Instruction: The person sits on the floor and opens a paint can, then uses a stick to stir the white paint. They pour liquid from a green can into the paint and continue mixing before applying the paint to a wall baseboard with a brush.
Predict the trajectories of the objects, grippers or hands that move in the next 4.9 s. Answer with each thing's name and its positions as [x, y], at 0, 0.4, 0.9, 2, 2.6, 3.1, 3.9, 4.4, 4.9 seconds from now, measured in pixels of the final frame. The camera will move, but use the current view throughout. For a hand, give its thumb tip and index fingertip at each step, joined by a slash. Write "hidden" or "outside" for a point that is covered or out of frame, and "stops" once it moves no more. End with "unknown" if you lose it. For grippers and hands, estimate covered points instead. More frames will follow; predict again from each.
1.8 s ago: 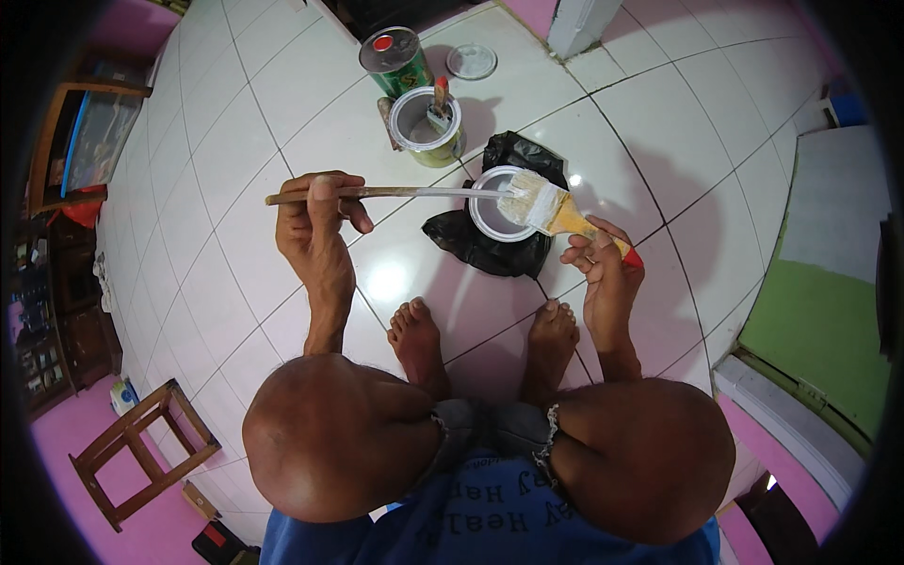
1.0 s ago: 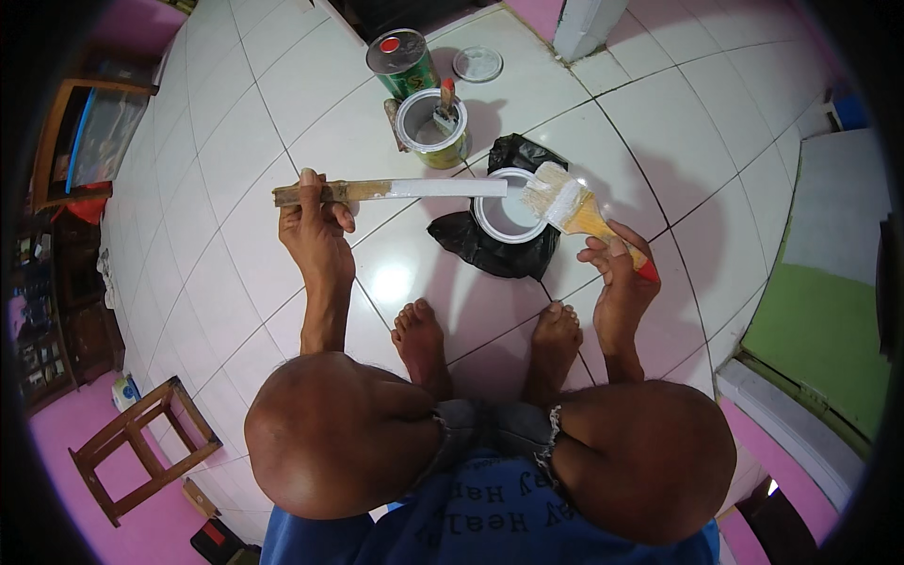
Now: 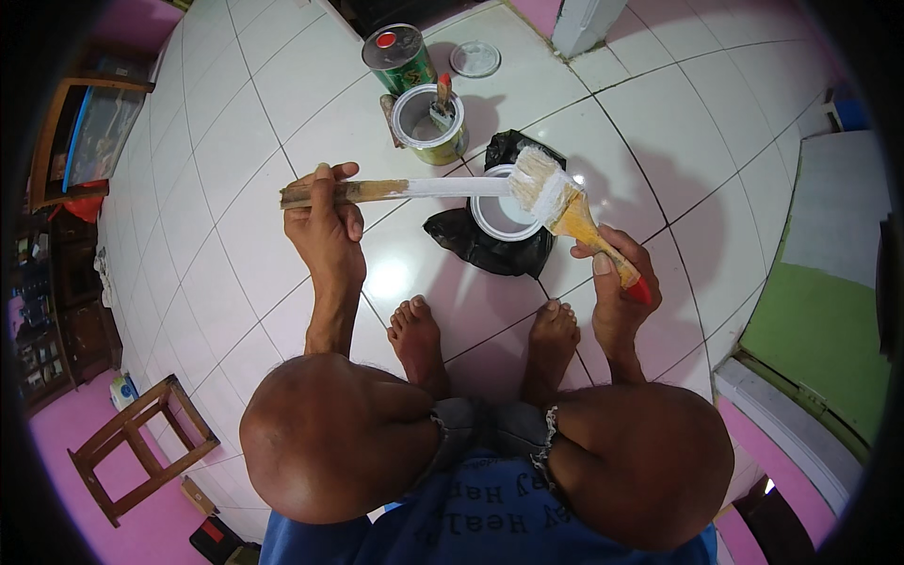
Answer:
paint-coated wooden stir stick: [400, 189] [405, 194] [383, 199] [390, 111] stops
wide paintbrush with red-tipped yellow handle: [572, 218] [541, 223] [561, 217] [572, 214] [594, 225] [568, 215] [531, 216] [488, 226] [477, 259]
small white paint tub: [507, 205] [507, 205] [507, 205] [507, 205] [508, 204] [504, 213] [504, 219] [457, 227] [440, 258]
black plastic bag: [500, 234] [500, 234] [500, 234] [500, 234] [500, 234] [500, 234] [500, 234] [514, 184] [534, 170]
left hand: [319, 169]/[334, 174] [314, 172]/[340, 183] [287, 187]/[322, 201] [469, 247]/[423, 192] [519, 249]/[493, 178] [514, 256]/[481, 184] [518, 264]/[481, 189] [478, 278]/[435, 207] [471, 301]/[433, 235]
right hand: [601, 255]/[603, 228] [572, 263]/[574, 233] [591, 250]/[591, 229] [616, 230]/[599, 217] [630, 243]/[610, 230] [617, 237]/[593, 221] [587, 242]/[567, 225] [517, 268]/[518, 226] [543, 233]/[547, 203]

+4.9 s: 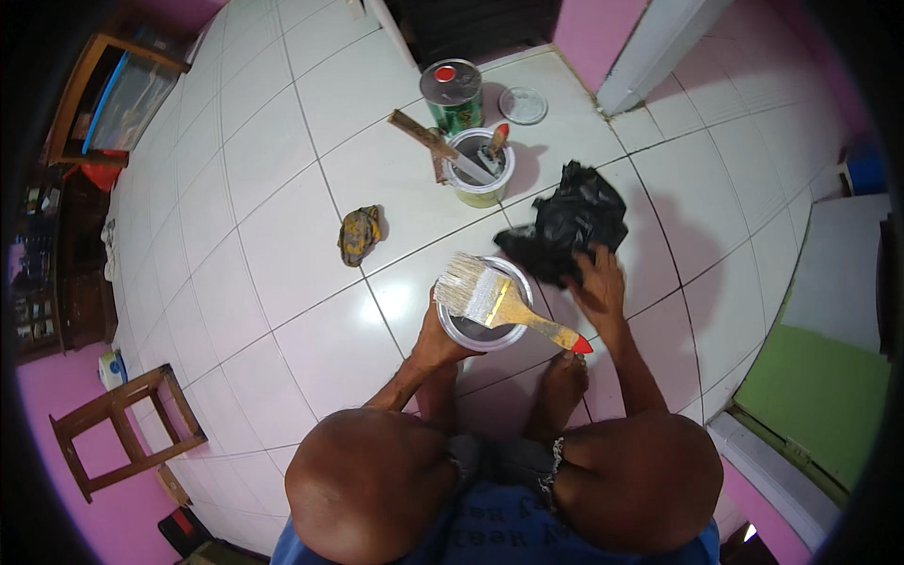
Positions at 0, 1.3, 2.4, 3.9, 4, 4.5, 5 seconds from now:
wide paintbrush with red-tipped yellow handle: [506, 304] [510, 304] [694, 282] [670, 134] [663, 130] [651, 117] [654, 115]
small white paint tub: [484, 305] [508, 310] [707, 282] [654, 220] [651, 224] [655, 231] [655, 231]
black plastic bag: [569, 225] [384, 186] stops
left hand: [496, 343]/[466, 275] [498, 349]/[492, 284] [648, 309]/[652, 236] [605, 264]/[603, 202] [599, 267]/[596, 205] [501, 297]/[498, 250] [735, 166]/[712, 84]
right hand: [566, 283]/[574, 255] [552, 369]/[562, 324] [711, 321]/[708, 292] [684, 148]/[673, 142] [678, 145]/[667, 138] [657, 128]/[648, 121] [664, 132]/[656, 121]

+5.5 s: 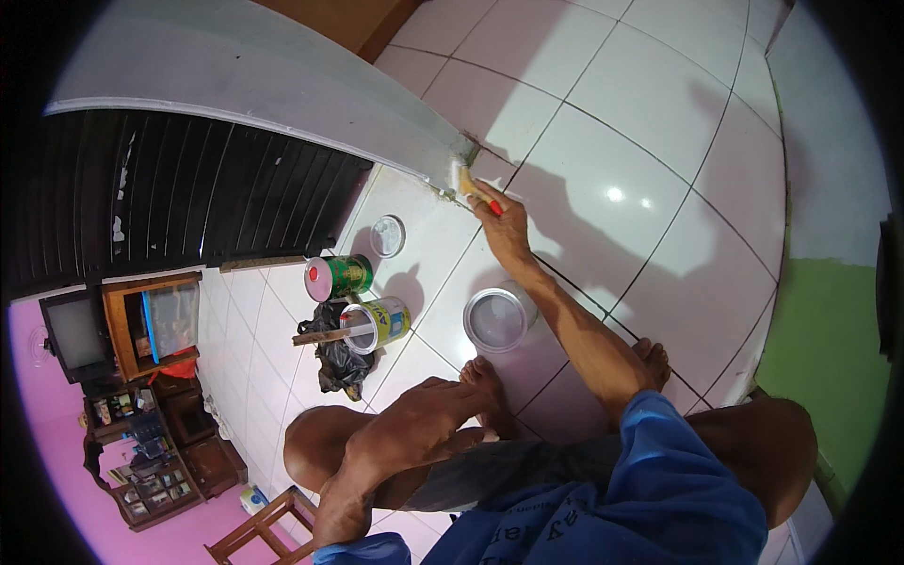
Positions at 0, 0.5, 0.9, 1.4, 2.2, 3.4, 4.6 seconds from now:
wide paintbrush with red-tipped yellow handle: [468, 184] [459, 186] [472, 180] [490, 171] [482, 177] [485, 168] [463, 132]
left hand: [489, 447]/[496, 412] [499, 431]/[508, 400] [502, 434]/[518, 405] [502, 433]/[519, 402] [517, 440]/[524, 401] [518, 445]/[529, 398] [531, 437]/[536, 386]
right hand: [468, 201]/[470, 183] [469, 204]/[471, 183] [474, 196]/[479, 177] [496, 185]/[496, 173] [488, 187]/[488, 178] [494, 176]/[491, 169] [488, 154]/[480, 131]

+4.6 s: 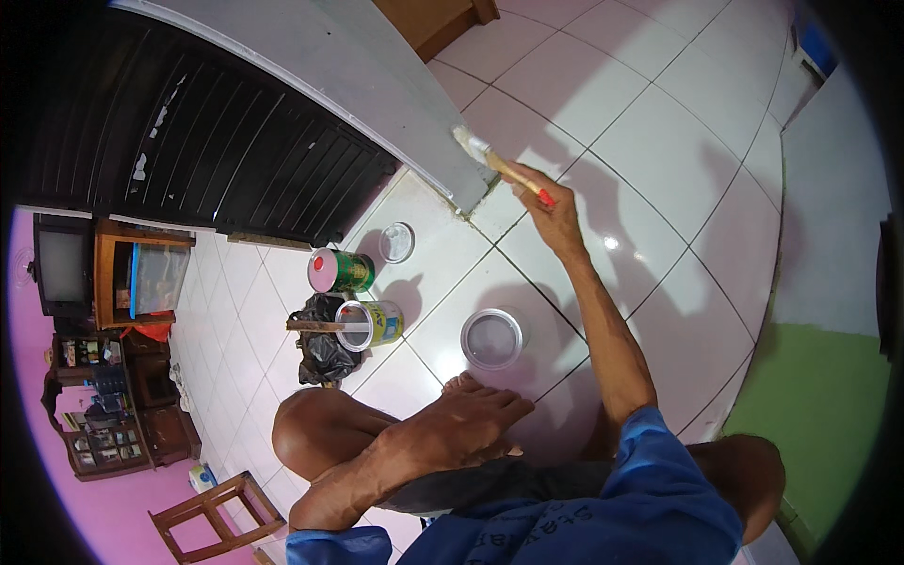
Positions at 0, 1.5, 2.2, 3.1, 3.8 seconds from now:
wide paintbrush with red-tipped yellow handle: [496, 161] [502, 143] [482, 147] [506, 174] [417, 45]
right hand: [515, 186]/[511, 164] [521, 164]/[518, 144] [499, 160]/[494, 141] [522, 188]/[518, 169] [453, 79]/[446, 44]

